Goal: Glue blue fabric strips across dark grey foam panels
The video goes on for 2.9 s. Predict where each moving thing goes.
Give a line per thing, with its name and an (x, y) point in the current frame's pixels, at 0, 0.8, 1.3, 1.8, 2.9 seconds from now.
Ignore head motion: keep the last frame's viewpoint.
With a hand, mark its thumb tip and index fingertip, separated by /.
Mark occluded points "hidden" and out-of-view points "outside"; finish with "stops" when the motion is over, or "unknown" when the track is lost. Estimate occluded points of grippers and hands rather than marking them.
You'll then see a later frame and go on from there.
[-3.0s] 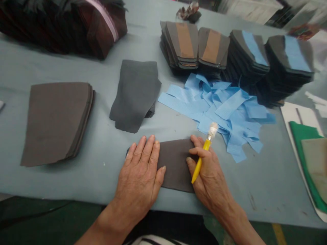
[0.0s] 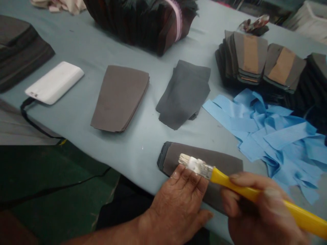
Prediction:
yellow-handled glue brush: (248, 192) (227, 178) (220, 171) (232, 172) outside
left hand: (216, 213)/(208, 174) (215, 210)/(212, 176) (212, 205)/(214, 173) (217, 210)/(210, 172) (213, 203)/(208, 170)
right hand: (264, 188)/(232, 183) (203, 160)/(191, 169) (199, 158)/(191, 165) (208, 154)/(195, 162) outside

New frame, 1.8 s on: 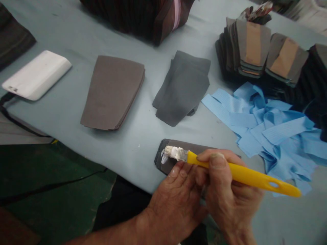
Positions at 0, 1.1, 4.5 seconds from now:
yellow-handled glue brush: (232, 171) outside outside
left hand: (214, 207)/(208, 169) (211, 200)/(206, 167) (195, 186)/(199, 169)
right hand: (208, 152)/(194, 160) outside (322, 85)/outside

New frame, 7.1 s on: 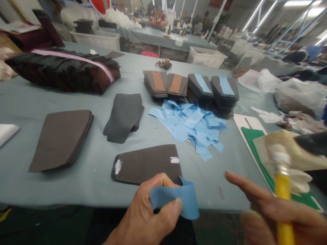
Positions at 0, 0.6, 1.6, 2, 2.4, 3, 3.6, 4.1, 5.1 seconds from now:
yellow-handled glue brush: (283, 201) (159, 170) (139, 159) (139, 155) stops
blue fabric strip: (179, 197) (142, 191) (126, 179) (127, 170) (131, 169) (132, 169) (131, 168) (132, 168) (132, 164)
left hand: (181, 199)/(171, 206) (143, 191)/(135, 205) (127, 183)/(128, 197) (116, 192)/(119, 179) (114, 187)/(118, 177) (113, 189)/(118, 179) (113, 181)/(119, 171) stops
right hand: (224, 205)/(250, 210) (143, 180)/(146, 186) (126, 171)/(127, 176) (128, 164)/(130, 164) (130, 163)/(131, 162) (131, 162)/(133, 161) (131, 162)/(133, 161) stops

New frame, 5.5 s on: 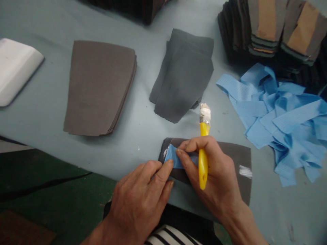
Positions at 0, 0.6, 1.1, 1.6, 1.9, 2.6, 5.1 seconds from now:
yellow-handled glue brush: (204, 146) (204, 146) (200, 144) (199, 140) (198, 140) (198, 138) (293, 184)
blue fabric strip: (193, 160) (191, 160) (189, 158) (186, 157) (186, 157) (184, 157) (210, 162)
left hand: (166, 176)/(172, 164) (166, 176)/(172, 164) (165, 177)/(171, 164) (165, 178)/(171, 165) (166, 177)/(171, 165) (165, 162)/(169, 150) unknown
right hand: (183, 150)/(187, 154) (179, 151)/(185, 153) (178, 150)/(182, 153) (179, 148)/(182, 151) (179, 149)/(182, 150) (179, 149)/(179, 147) (261, 174)/(269, 181)

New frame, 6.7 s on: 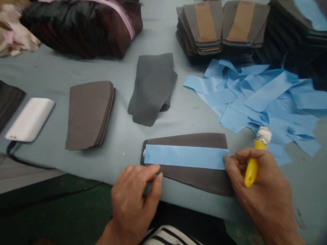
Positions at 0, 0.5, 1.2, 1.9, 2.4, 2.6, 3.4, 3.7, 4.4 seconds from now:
yellow-handled glue brush: (257, 157) (257, 157) (256, 157) (260, 156) (268, 158) (286, 157) (281, 157) (235, 163) (229, 162)
left hand: (155, 171)/(159, 168) (207, 173)/(202, 149) (207, 173)/(200, 145) (204, 165)/(202, 144) (216, 178)/(208, 148) (214, 178)/(208, 148) (218, 182)/(209, 149) (214, 177)/(207, 147) (172, 171)/(161, 141)
right hand: (226, 155)/(236, 158) (224, 159)/(239, 159) (225, 159)/(241, 160) (230, 154)/(235, 155) (238, 154)/(241, 156) (235, 151)/(244, 153) (234, 153)/(237, 153) (204, 168)/(208, 164) (196, 168)/(202, 165)

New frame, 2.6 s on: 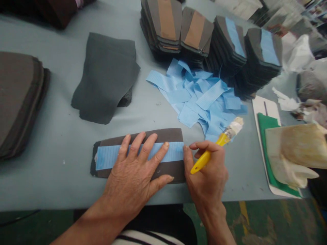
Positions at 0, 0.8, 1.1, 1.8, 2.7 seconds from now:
yellow-handled glue brush: (216, 146) (212, 148) (184, 157) (181, 156) (180, 156)
left hand: (171, 172)/(166, 145) (173, 176)/(168, 145) (171, 171)/(165, 144) (129, 174)/(118, 143) (109, 173)/(78, 145)
right hand: (186, 146)/(193, 146) (184, 148)/(187, 147) (161, 166)/(165, 160) (155, 166)/(160, 162) (155, 166)/(159, 162)

